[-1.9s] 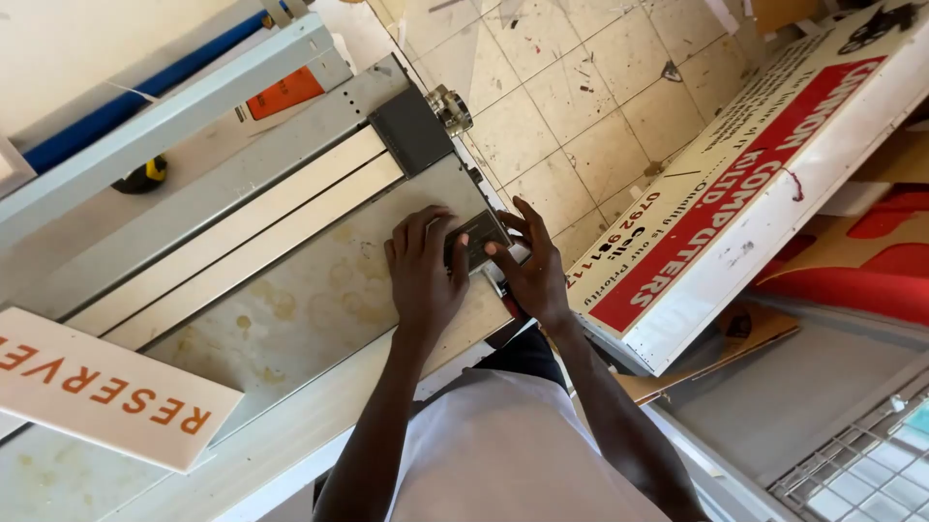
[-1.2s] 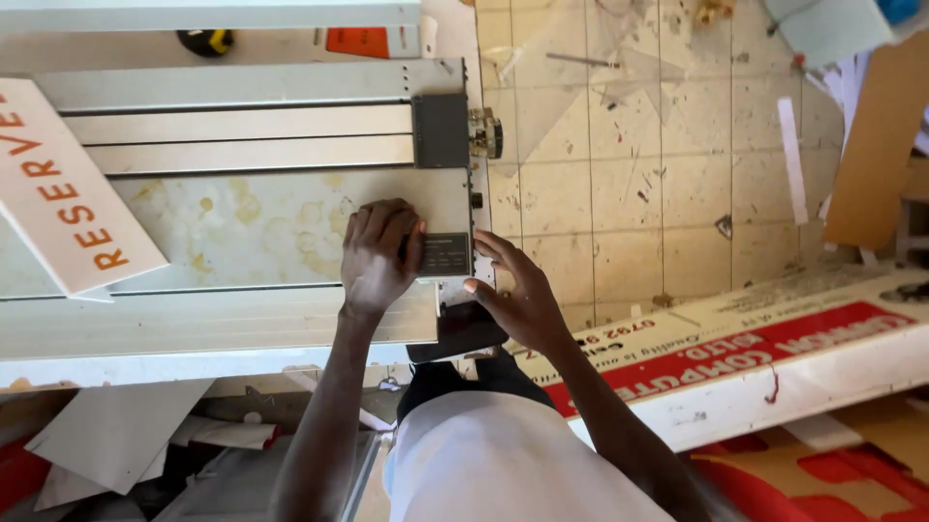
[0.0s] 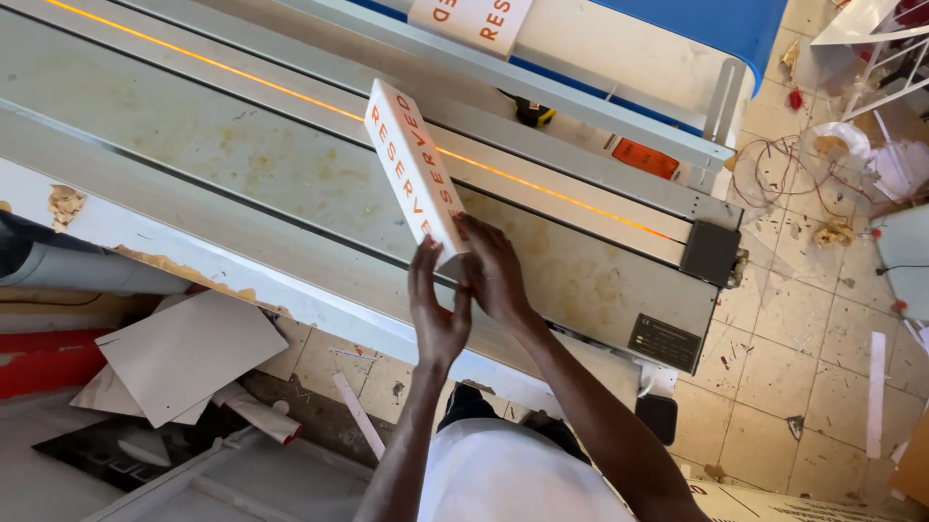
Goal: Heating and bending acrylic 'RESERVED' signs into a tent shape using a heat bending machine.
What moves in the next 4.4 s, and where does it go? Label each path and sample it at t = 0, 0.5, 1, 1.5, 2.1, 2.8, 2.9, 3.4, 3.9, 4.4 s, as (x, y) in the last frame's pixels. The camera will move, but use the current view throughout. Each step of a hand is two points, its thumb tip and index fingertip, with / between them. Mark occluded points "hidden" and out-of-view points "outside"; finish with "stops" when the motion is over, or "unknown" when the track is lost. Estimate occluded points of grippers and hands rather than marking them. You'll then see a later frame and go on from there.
white folded acrylic RESERVED sign: (415, 174) (435, 231) (437, 225) (454, 225) (447, 200) (453, 204) (452, 204) (452, 206) stops
left hand: (459, 281)/(439, 243) (383, 248)/(328, 211) (370, 195)/(347, 168) (358, 221)/(367, 154) (349, 183)/(376, 155) (363, 175)/(362, 160) (362, 176)/(357, 165) (360, 169)/(358, 171) (359, 167)/(356, 175) (364, 165)/(344, 147)
right hand: (468, 259)/(459, 216) (534, 266)/(550, 224) (507, 275)/(529, 236) (501, 277)/(547, 225) (541, 248)/(543, 220) (553, 243)/(551, 235) (553, 244)/(555, 232) (553, 243)/(558, 231) (551, 239)/(559, 228) (551, 237)/(560, 229)

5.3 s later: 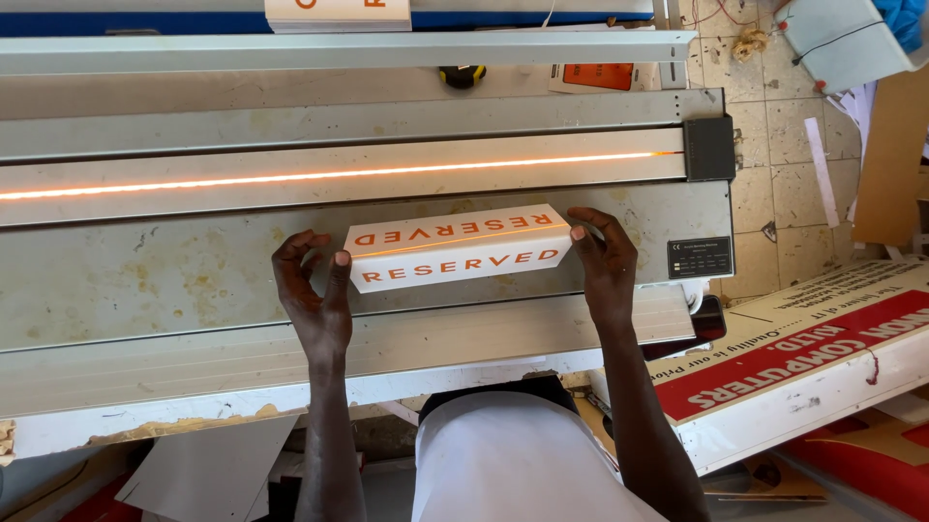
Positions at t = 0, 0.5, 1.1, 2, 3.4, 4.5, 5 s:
white folded acrylic RESERVED sign: (457, 248) (458, 250) (458, 254) (533, 272) outside outside outside
left hand: (345, 250)/(311, 235) (344, 256)/(317, 241) (329, 282)/(345, 261) (447, 301)/(465, 308) outside outside outside
right hand: (577, 224)/(573, 208) (579, 226)/(571, 212) (590, 236)/(567, 218) (661, 284)/(633, 281) outside outside outside

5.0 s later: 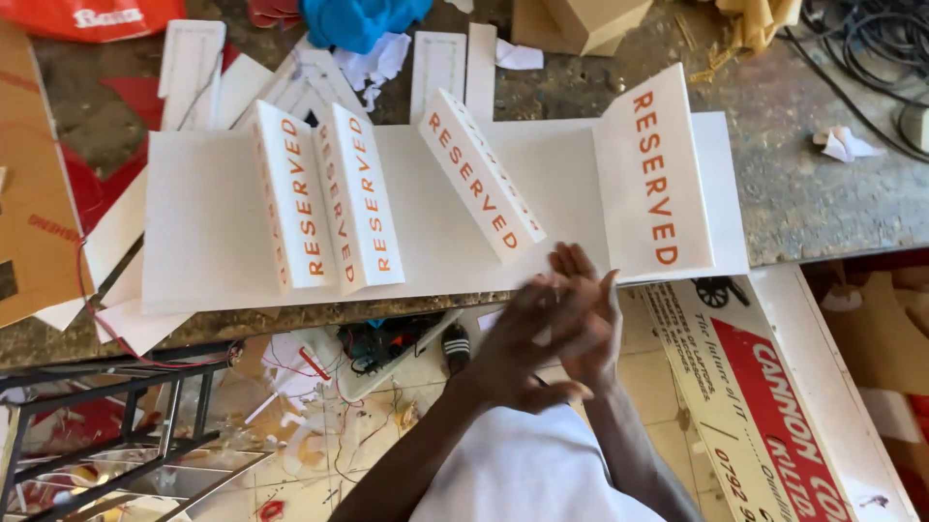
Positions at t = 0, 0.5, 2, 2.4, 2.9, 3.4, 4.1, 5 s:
white folded acrylic RESERVED sign: (480, 175) (480, 175) (589, 184) (718, 143) (684, 171) (681, 177) (684, 174) (523, 192)
white folded acrylic RESERVED sign: (359, 197) (359, 197) (417, 195) (400, 188) stops
left hand: (560, 368)/(554, 292) (592, 261)/(572, 185) (493, 253)/(474, 246) (636, 128)/(627, 103) (708, 84)/(697, 50) (707, 89)/(702, 66) (715, 73)/(697, 51) (523, 127)/(483, 112)
right hand: (591, 284)/(560, 259) (556, 254)/(564, 201) (619, 257)/(625, 245) (709, 241)/(744, 215) (715, 282)/(745, 239) (730, 273)/(736, 241) (737, 284)/(736, 257) (563, 267)/(571, 234)

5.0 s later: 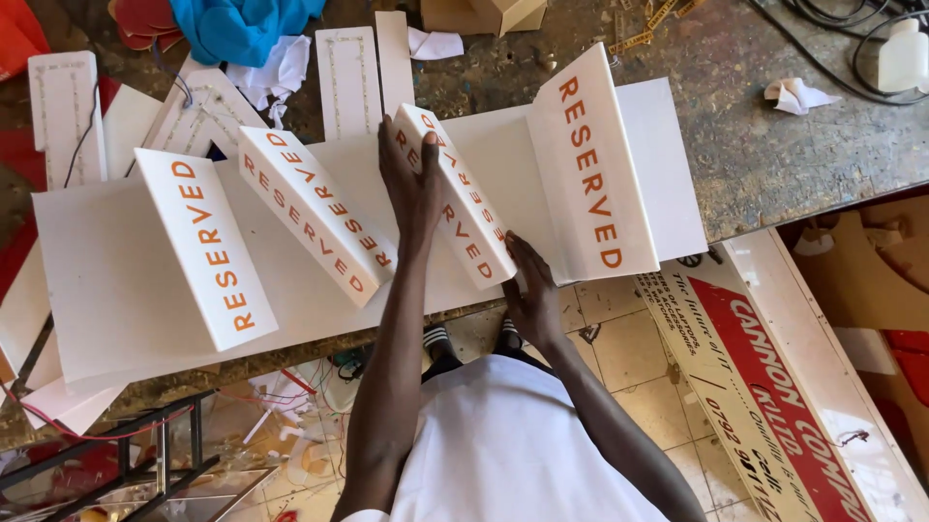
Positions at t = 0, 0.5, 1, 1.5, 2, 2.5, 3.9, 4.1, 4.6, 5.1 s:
white folded acrylic RESERVED sign: (456, 196) (450, 178) (416, 188) (392, 204) stops
white folded acrylic RESERVED sign: (315, 213) (315, 213) (315, 213) (315, 213) (315, 213) (315, 213) (263, 204) (275, 202) (287, 231) (287, 231)
white folded acrylic RESERVED sign: (592, 165) (592, 165) (592, 165) (607, 167) (631, 175) (625, 176) (455, 147) (459, 150) (438, 143) (414, 129)
left hand: (434, 135)/(392, 119) (461, 190)/(432, 158) (414, 200)/(399, 173) (549, 158)/(551, 123) (617, 65)/(609, 36) (558, 39)/(533, 18) (290, 244)/(237, 201) (316, 258)/(254, 216) (270, 292)/(226, 270) (300, 292)/(261, 279)
right hand: (506, 274)/(509, 239) (487, 273)/(481, 238) (455, 287)/(440, 247) (611, 256)/(616, 230) (669, 267)/(670, 248) (724, 292)/(688, 247) (489, 224)/(469, 195) (493, 221)/(471, 194) (478, 206)/(459, 184) (448, 196)/(445, 172)

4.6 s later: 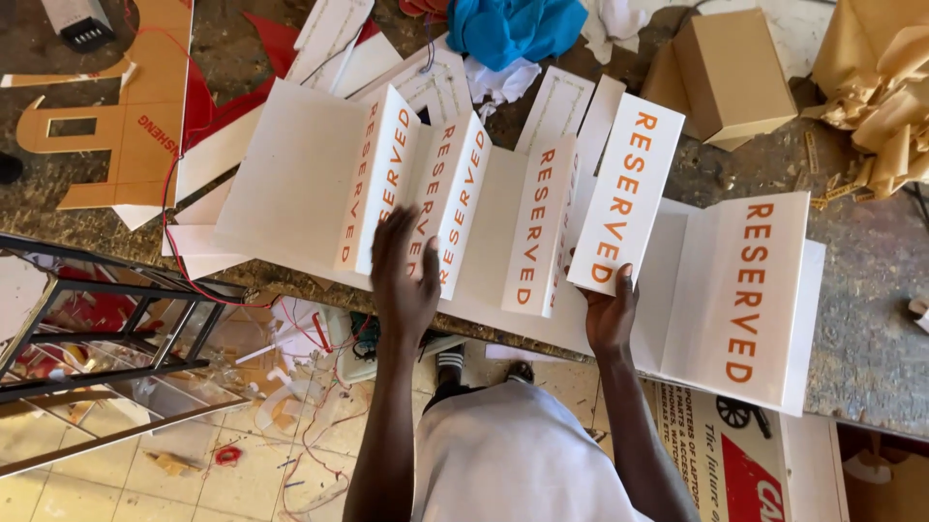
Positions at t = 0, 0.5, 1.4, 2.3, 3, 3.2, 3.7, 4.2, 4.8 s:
white folded acrylic RESERVED sign: (626, 196) (607, 175) (674, 324) outside outside outside outside outside outside
left hand: (437, 243)/(421, 207) (451, 256)/(429, 229) (661, 408)/(639, 308) outside outside outside outside outside outside
right hand: (633, 263)/(614, 237) (605, 242)/(603, 222) (605, 441)/(708, 403) outside outside outside outside outside outside

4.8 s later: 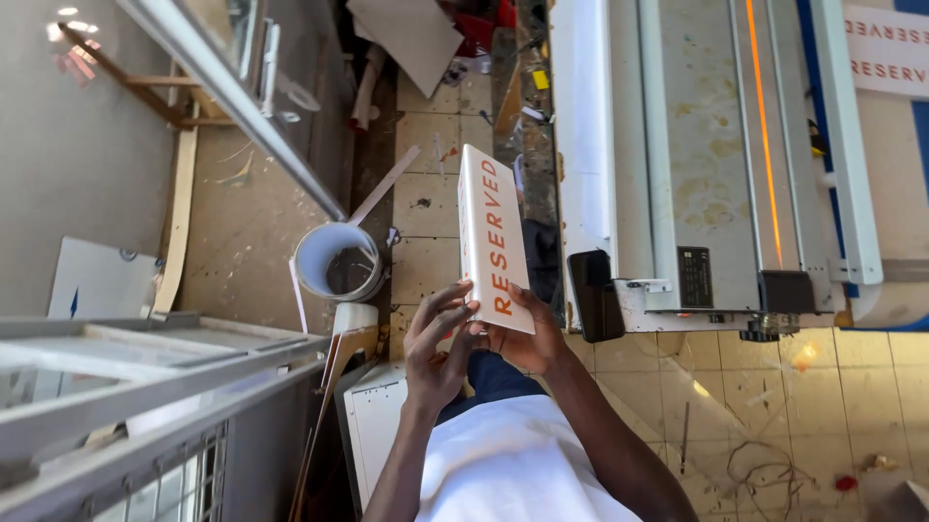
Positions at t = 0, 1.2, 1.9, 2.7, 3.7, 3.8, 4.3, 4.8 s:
white folded acrylic RESERVED sign: (493, 239) (731, 42) outside outside outside outside outside outside
left hand: (477, 322)/(478, 304) (603, 118)/(613, 110) outside outside outside outside outside outside
right hand: (510, 282)/(473, 280) (626, 145)/(621, 142) outside outside outside outside outside outside

